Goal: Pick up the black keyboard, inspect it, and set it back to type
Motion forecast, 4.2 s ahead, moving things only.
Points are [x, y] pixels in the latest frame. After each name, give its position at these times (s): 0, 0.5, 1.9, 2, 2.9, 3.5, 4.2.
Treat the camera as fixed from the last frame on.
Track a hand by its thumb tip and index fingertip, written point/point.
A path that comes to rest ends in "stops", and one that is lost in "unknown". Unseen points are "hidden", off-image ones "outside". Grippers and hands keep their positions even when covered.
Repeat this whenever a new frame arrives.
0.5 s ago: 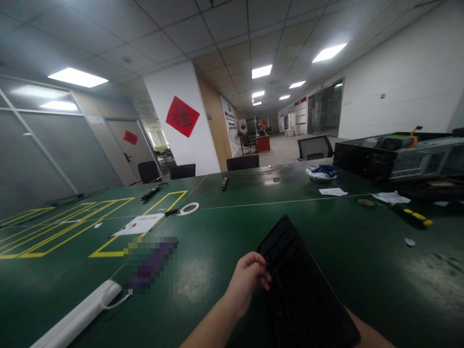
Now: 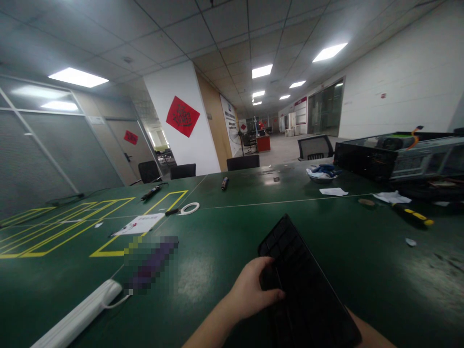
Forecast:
black keyboard: [303, 285] [278, 269] [217, 228] stops
small black mouse: hidden hidden [290, 283] [294, 274] [418, 264] [289, 269] [287, 281]
left hand: [281, 298]/[274, 261] [259, 266]/[256, 256] [212, 267]/[218, 266] [213, 267]/[217, 266] [210, 266]/[209, 272] [215, 264]/[213, 268] [220, 230]/[215, 229]

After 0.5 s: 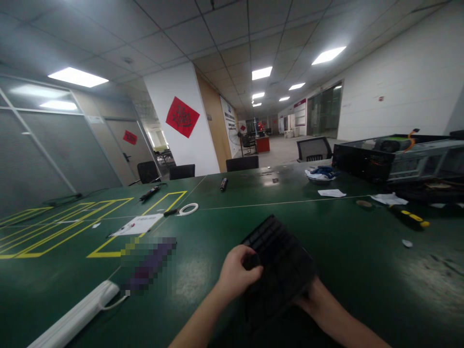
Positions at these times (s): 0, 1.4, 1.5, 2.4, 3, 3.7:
black keyboard: [276, 271] [216, 229] stops
small black mouse: hidden [287, 284] [291, 275] [414, 266] [287, 271] [284, 282]
left hand: [257, 267]/[254, 257] [210, 268]/[215, 267] [211, 268]/[215, 268] [208, 268]/[207, 273] [213, 265]/[211, 270] [218, 231]/[213, 230]

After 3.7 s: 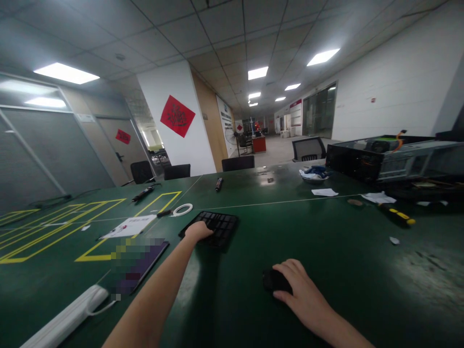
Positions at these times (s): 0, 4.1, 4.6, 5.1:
black keyboard: [211, 228] [289, 285] [289, 285] [271, 275]
left hand: [213, 232]/[208, 230] [258, 278]/[265, 278] [264, 281]/[261, 262] [251, 270]/[247, 258]

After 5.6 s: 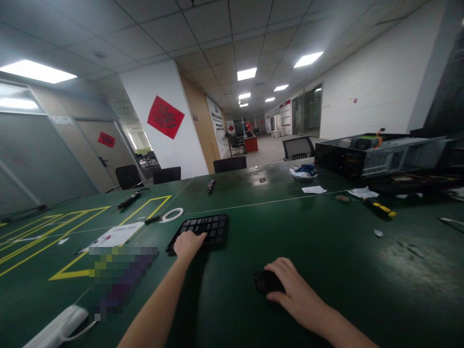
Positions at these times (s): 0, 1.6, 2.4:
small black mouse: [269, 282] [387, 254] [265, 289]
left hand: [205, 233]/[194, 239] [186, 289]/[183, 293] [198, 236]/[195, 235]
right hand: [272, 295]/[266, 275] [386, 256]/[391, 251] [266, 301]/[262, 276]

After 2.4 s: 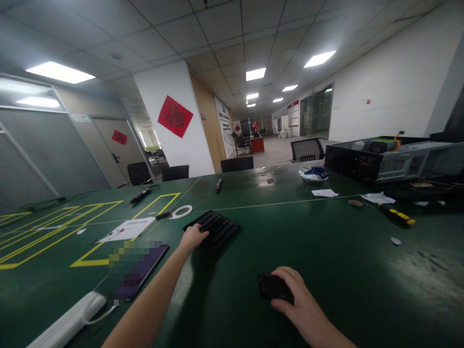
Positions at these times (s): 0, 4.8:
black keyboard: [213, 230] [287, 298]
left hand: [207, 233]/[204, 231] [251, 295]/[259, 293]

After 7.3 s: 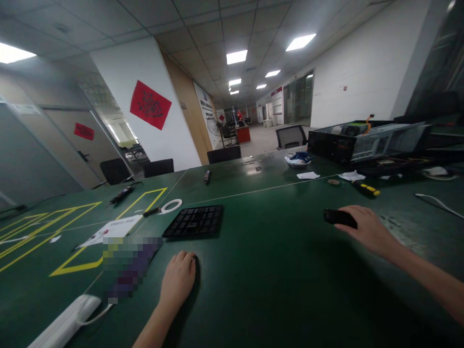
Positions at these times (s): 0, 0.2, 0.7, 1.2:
small black mouse: [340, 218] [358, 225] [358, 225] [303, 225]
left hand: [195, 260]/[197, 258] [195, 260]/[197, 258] [187, 267]/[180, 278] [182, 225]/[182, 232]
right hand: [336, 225]/[337, 214] [356, 228]/[360, 217] [355, 229]/[359, 218] [299, 226]/[301, 217]

